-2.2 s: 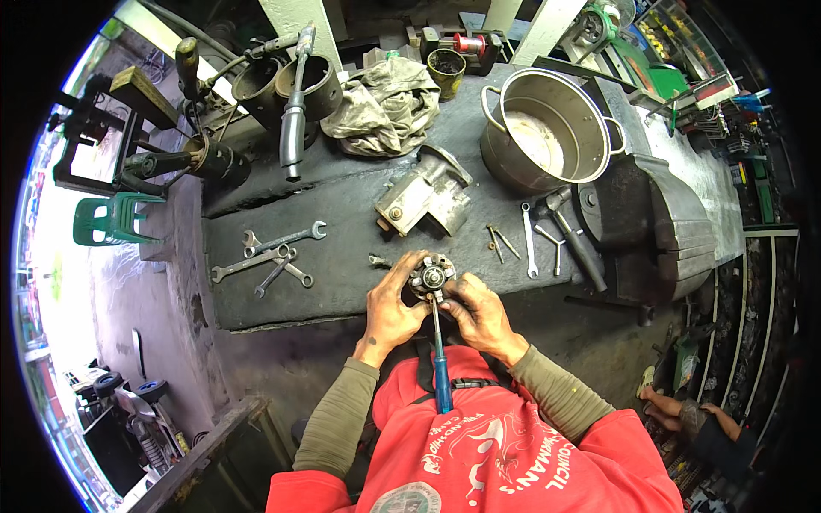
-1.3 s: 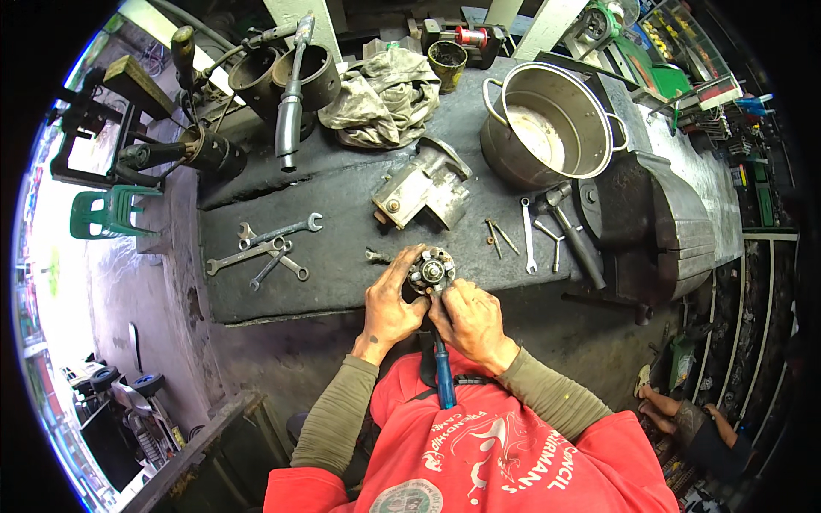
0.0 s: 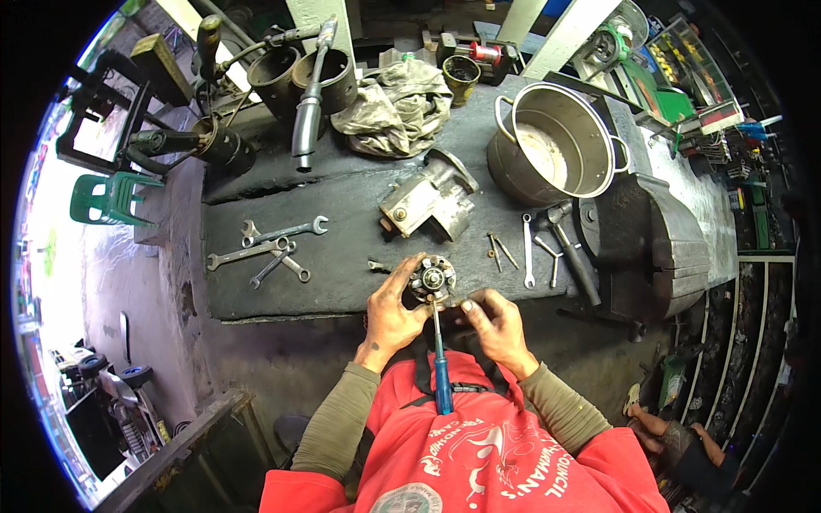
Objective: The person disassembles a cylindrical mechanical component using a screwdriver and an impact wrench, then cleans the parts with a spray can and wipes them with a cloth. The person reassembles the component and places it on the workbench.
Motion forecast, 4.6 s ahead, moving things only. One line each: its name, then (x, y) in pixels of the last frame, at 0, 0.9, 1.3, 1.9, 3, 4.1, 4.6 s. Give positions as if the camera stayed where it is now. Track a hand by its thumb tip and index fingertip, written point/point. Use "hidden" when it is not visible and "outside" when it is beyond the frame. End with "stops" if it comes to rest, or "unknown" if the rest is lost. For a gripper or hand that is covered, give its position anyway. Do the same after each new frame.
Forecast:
blue-handled screwdriver: (440, 366) (439, 365) (440, 364) (439, 365) (520, 362) (498, 327) (505, 319)
cylindrical starter motor body: (432, 281) (432, 280) (435, 280) (432, 281) (440, 275) (454, 274) (455, 274)
brush holder ring: (432, 278) (432, 277) (435, 278) (432, 279) (442, 273) (456, 271) (455, 272)
left hand: (439, 304)/(421, 255) (440, 303)/(419, 254) (441, 305)/(422, 255) (441, 305)/(419, 255) (459, 293)/(429, 250) (473, 308)/(454, 252) (467, 304)/(452, 254)
right hand: (464, 304)/(466, 304) (461, 299)/(459, 285) (467, 302)/(469, 281) (466, 303)/(469, 282) (512, 334)/(500, 330) (489, 322)/(484, 304) (490, 316)/(482, 301)

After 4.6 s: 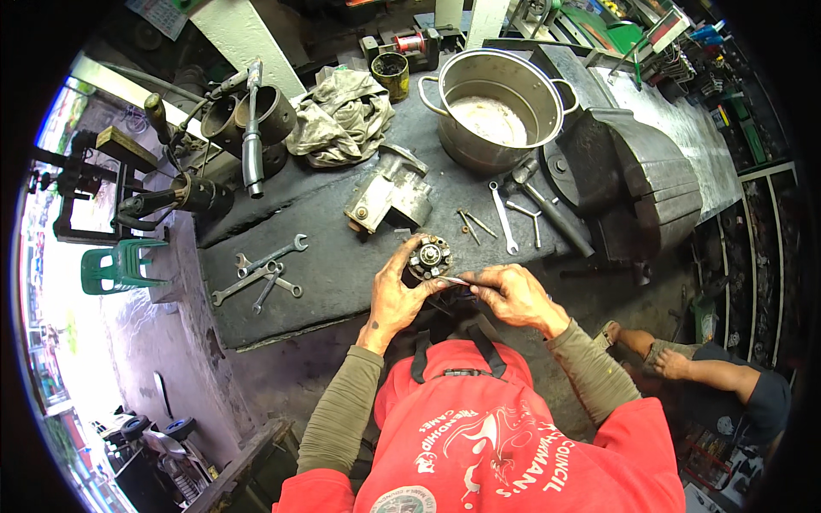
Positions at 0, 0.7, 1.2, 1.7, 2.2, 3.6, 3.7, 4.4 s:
blue-handled screwdriver: (490, 290) (487, 287) (463, 338) (448, 337) (447, 336) (442, 347) (441, 345) (427, 349)
brush holder ring: (430, 255) (431, 255) (437, 256) (439, 258) (437, 258) (429, 272) (428, 273) (404, 274)
left hand: (448, 284)/(423, 240) (449, 285)/(421, 236) (441, 284)/(424, 240) (444, 285)/(426, 240) (437, 283)/(424, 241) (431, 292)/(415, 253) (432, 293)/(415, 254) (412, 294)/(395, 259)
right hand: (474, 291)/(463, 277) (469, 290)/(459, 281) (441, 304)/(437, 300) (458, 289)/(460, 269) (452, 281)/(449, 268) (450, 301)/(458, 278) (448, 303)/(458, 279) (424, 298)/(438, 274)

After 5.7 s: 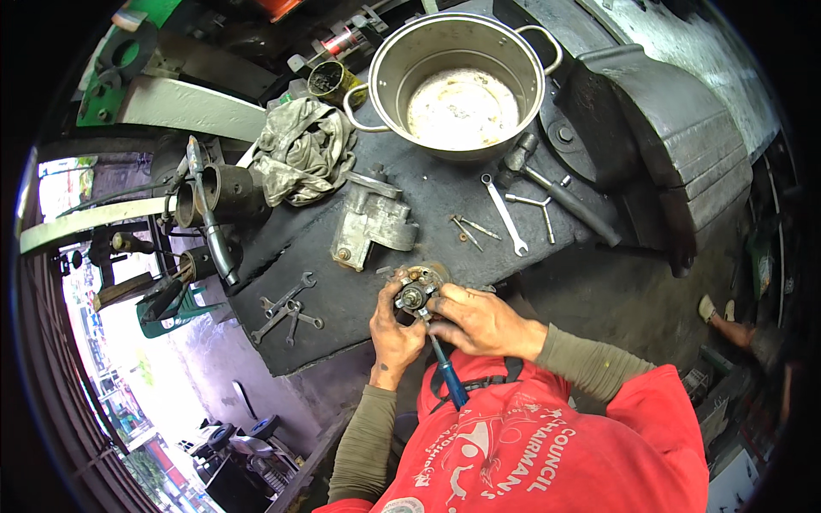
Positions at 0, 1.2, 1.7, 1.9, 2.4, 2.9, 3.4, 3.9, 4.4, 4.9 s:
blue-handled screwdriver: (446, 367) (467, 349) (467, 349) (466, 350) (467, 351) (466, 350) (467, 347) (467, 347) (518, 343) (544, 261)
brush holder ring: (413, 296) (428, 284) (429, 279) (427, 280) (428, 280) (427, 279) (428, 279) (429, 278) (426, 282) (418, 289)
left hand: (424, 312)/(403, 279) (434, 303)/(414, 268) (448, 301)/(415, 266) (448, 301)/(415, 267) (449, 302)/(414, 267) (449, 302)/(414, 268) (448, 301)/(414, 266) (449, 301)/(413, 266) (447, 304)/(413, 269) (435, 312)/(402, 264)
right hand: (435, 330)/(432, 309) (453, 314)/(458, 309) (461, 306)/(469, 296) (464, 306)/(467, 293) (474, 294)/(469, 274) (472, 298)/(466, 277) (471, 276)/(471, 290) (476, 289)/(472, 303) (493, 357)/(494, 352) (561, 200)/(561, 177)

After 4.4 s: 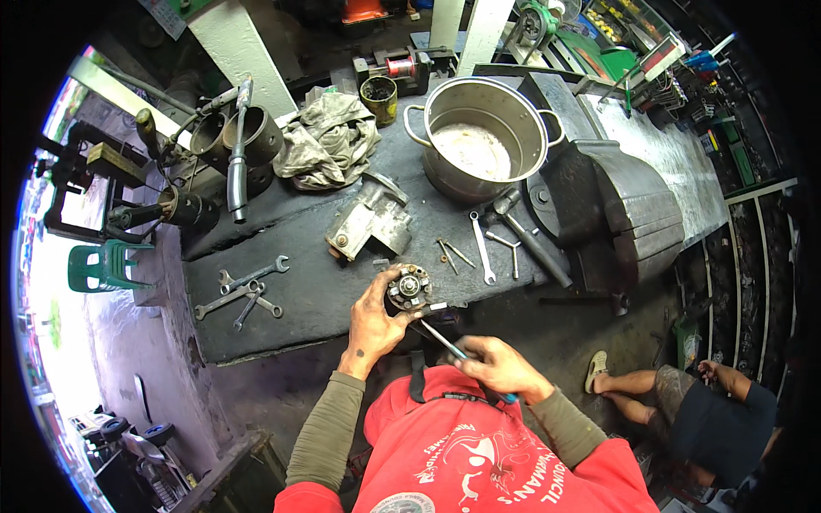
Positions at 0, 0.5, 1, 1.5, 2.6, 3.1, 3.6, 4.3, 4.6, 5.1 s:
blue-handled screwdriver: (472, 364) (503, 295) (527, 233) stops
cylindrical starter motor body: (409, 289) (409, 289) (409, 286) (409, 286) (425, 292) (527, 257) (559, 239) (545, 233) (542, 232) (535, 233)
brush holder ring: (409, 286) (409, 285) (362, 224) (330, 304) (332, 293) stops
bench vise handle: (580, 299) (580, 299) (580, 299) (580, 299) (580, 299) (580, 299) (558, 308) (607, 290) (677, 289) (653, 284)
left hand: (419, 313)/(399, 272) (414, 313)/(399, 260) (369, 255)/(352, 221) (329, 298)/(327, 290) (437, 307)/(415, 275) (524, 292)/(526, 221) (571, 270)/(564, 207) (566, 269)/(560, 205) (571, 267)/(561, 204) (575, 277)/(559, 217)
right hand: (456, 366)/(455, 364) (528, 246)/(531, 228) (520, 235)/(528, 206) (459, 313)/(463, 278) (409, 301)/(433, 287) (563, 294)/(542, 285) (568, 305)/(559, 295) (596, 309)/(587, 296) (697, 296)/(678, 285) (681, 299)/(665, 282)

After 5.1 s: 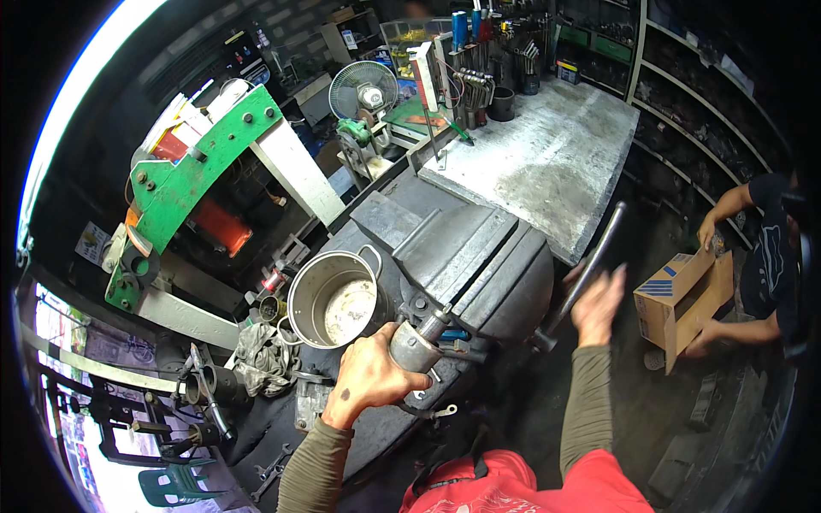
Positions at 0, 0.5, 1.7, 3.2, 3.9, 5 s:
ball-peen hammer: (459, 353) (459, 353) (459, 353) (459, 353) (430, 333) (444, 348)
bench vise handle: (584, 276) (497, 403) (588, 309) (598, 295) (549, 320) hidden
left hand: (425, 380)/(401, 336) (426, 378)/(400, 332) (426, 377)/(401, 326) (446, 373)/(413, 321) (377, 426)/(356, 405) (186, 471)/(183, 467)
right hand: (620, 263)/(590, 266) (479, 410)/(494, 404) (566, 320)/(550, 294) (602, 259)/(597, 252) (491, 365)/(492, 352) (455, 377)/(462, 352)

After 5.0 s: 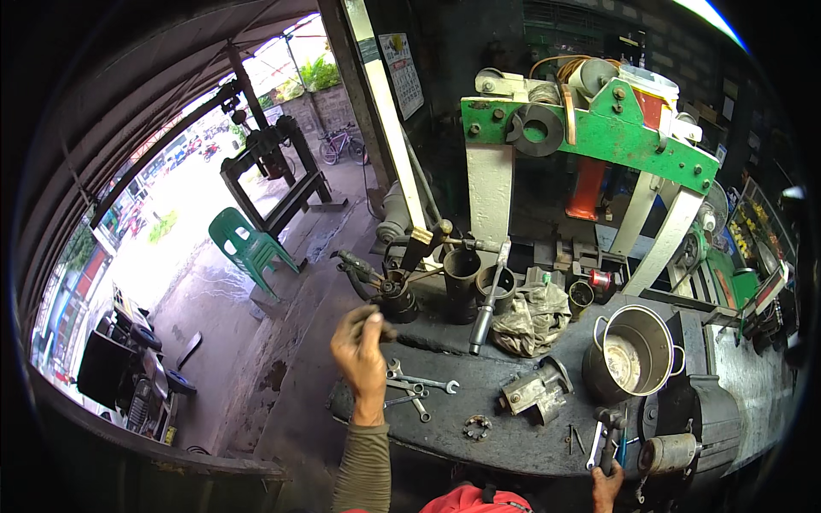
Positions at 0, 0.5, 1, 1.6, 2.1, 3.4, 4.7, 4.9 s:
ball-peen hammer: (608, 446) (574, 466) (613, 474) (611, 481) hidden (712, 470) stops
long black-handled screwdriver: (437, 235) (437, 235) (437, 235) (456, 215) (656, 328) (687, 422) (679, 435) (681, 433)
wooden wire brush: (416, 248) (395, 241) (366, 279) stops
left hand: (379, 316)/(379, 308) (415, 243)/(393, 228) (466, 261)/(451, 255) (480, 212)/(458, 194) (642, 382)/(665, 338) (696, 406)/(692, 396) (691, 414)/(687, 410) (692, 410)/(688, 406)
right hand: (592, 470)/(609, 460) (554, 487)/(562, 484) (583, 483)/(594, 478) (580, 492)/(591, 483) (657, 455)/(665, 444) (707, 469)/(699, 465) (708, 460)/(694, 478) (710, 459)/(693, 477)

